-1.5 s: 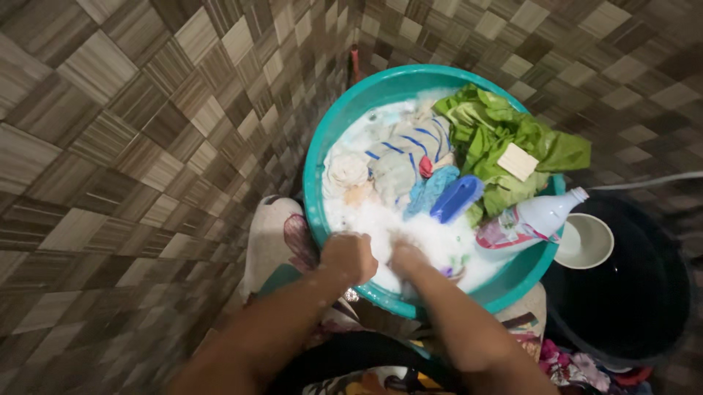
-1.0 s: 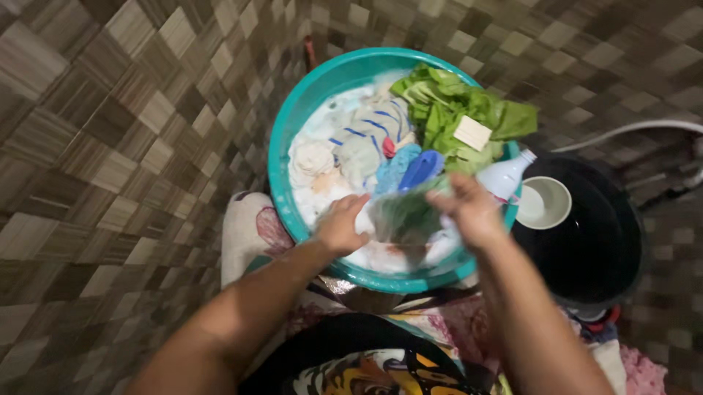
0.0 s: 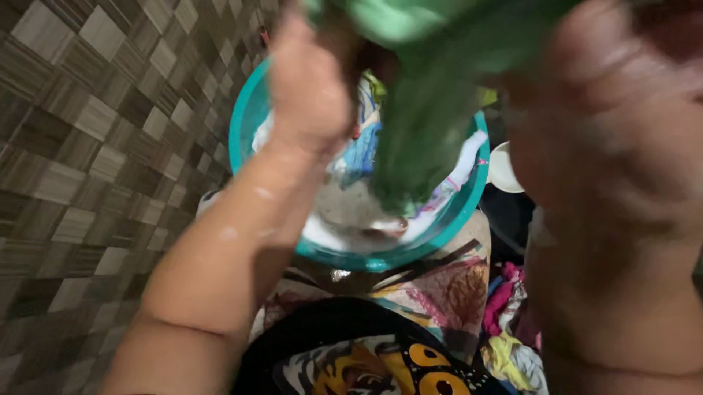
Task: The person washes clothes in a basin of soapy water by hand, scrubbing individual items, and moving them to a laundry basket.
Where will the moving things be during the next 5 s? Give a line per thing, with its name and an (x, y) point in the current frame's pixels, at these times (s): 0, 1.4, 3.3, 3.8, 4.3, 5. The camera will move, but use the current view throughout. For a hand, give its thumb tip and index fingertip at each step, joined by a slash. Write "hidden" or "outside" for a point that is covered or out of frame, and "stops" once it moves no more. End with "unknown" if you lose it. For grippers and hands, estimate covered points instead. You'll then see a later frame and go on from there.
light green T-shirt with white print: (428, 99) (328, 199) (400, 86) (367, 132) (342, 165) (343, 198)
purple cloth: hidden (389, 168) (317, 115) stops
left hand: (349, 34)/outside (358, 155)/(361, 157) unknown
right hand: (560, 49)/outside (423, 159)/(417, 145) (470, 125)/(458, 110) unknown

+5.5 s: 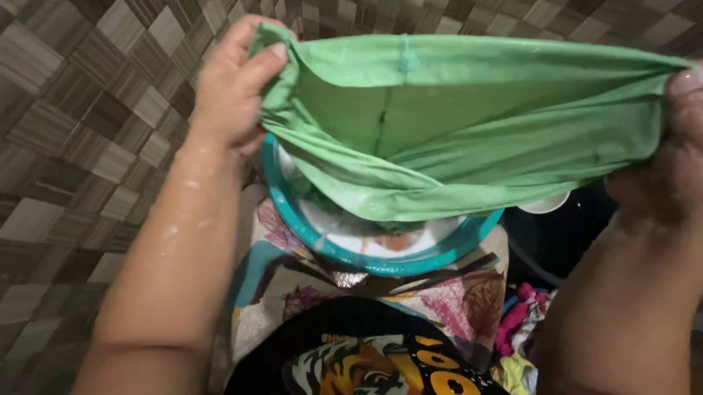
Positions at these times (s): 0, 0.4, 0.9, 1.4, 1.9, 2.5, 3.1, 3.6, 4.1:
light green T-shirt with white print: (450, 126) (391, 201) (412, 197) (415, 187) (400, 190) (421, 213) (415, 187) (372, 172) (380, 169)
left hand: (292, 63)/(291, 46) (350, 174)/(348, 182) (469, 206)/(480, 183) (399, 212)/(383, 177) (475, 259)/(485, 243) (444, 241)/(455, 233) (328, 195)/(351, 193) (360, 165)/(394, 155) (386, 170)/(411, 166)
right hand: (651, 109)/(649, 104) (478, 177)/(485, 174) (361, 178)/(348, 175) (391, 170)/(380, 164) (385, 174)/(372, 167) (391, 195)/(382, 188) (565, 122)/(570, 115) (436, 88)/(446, 60) (381, 211)/(371, 198)

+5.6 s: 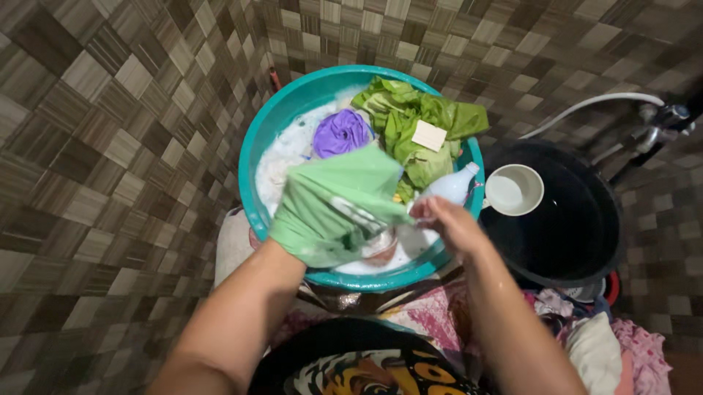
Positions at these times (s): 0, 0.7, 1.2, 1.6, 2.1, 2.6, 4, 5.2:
light green T-shirt with white print: (335, 203) (396, 188) (380, 212) (388, 210) (403, 216) (376, 207) (333, 191) (362, 203)
white plastic bleach bottle: (446, 190) (446, 190) (446, 190) (446, 190) (446, 190) (446, 190) (379, 204) (390, 207)
left hand: (336, 165)/(378, 167) (361, 109)/(393, 123) (347, 165)/(373, 189) (304, 170)/(327, 197) (259, 156)/(285, 165) (331, 225)/(318, 218) (407, 236)/(386, 160) (332, 193)/(324, 185)
right hand: (431, 199)/(415, 204) (516, 175)/(479, 157) (537, 179)/(508, 175) (597, 200)/(563, 193) (562, 207)/(554, 197) (423, 253)/(433, 243) (392, 187)/(406, 170) (413, 234)/(423, 186)

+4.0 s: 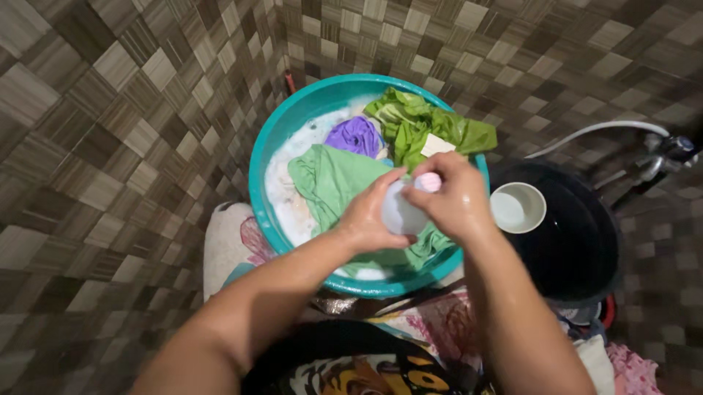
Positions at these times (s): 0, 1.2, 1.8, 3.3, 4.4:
light green T-shirt with white print: (346, 192) (366, 208) (361, 202) (363, 200) (352, 210)
white plastic bleach bottle: (406, 205) (417, 221) (414, 229) (418, 242) (406, 225)
left hand: (415, 242)/(400, 167) (337, 196)/(330, 187) (331, 176)/(326, 178) (324, 177)/(329, 179) (323, 184)/(328, 185)
right hand: (405, 194)/(420, 178) (416, 243)/(429, 197) (416, 248)/(419, 201) (424, 257)/(417, 211) (411, 241)/(407, 194)

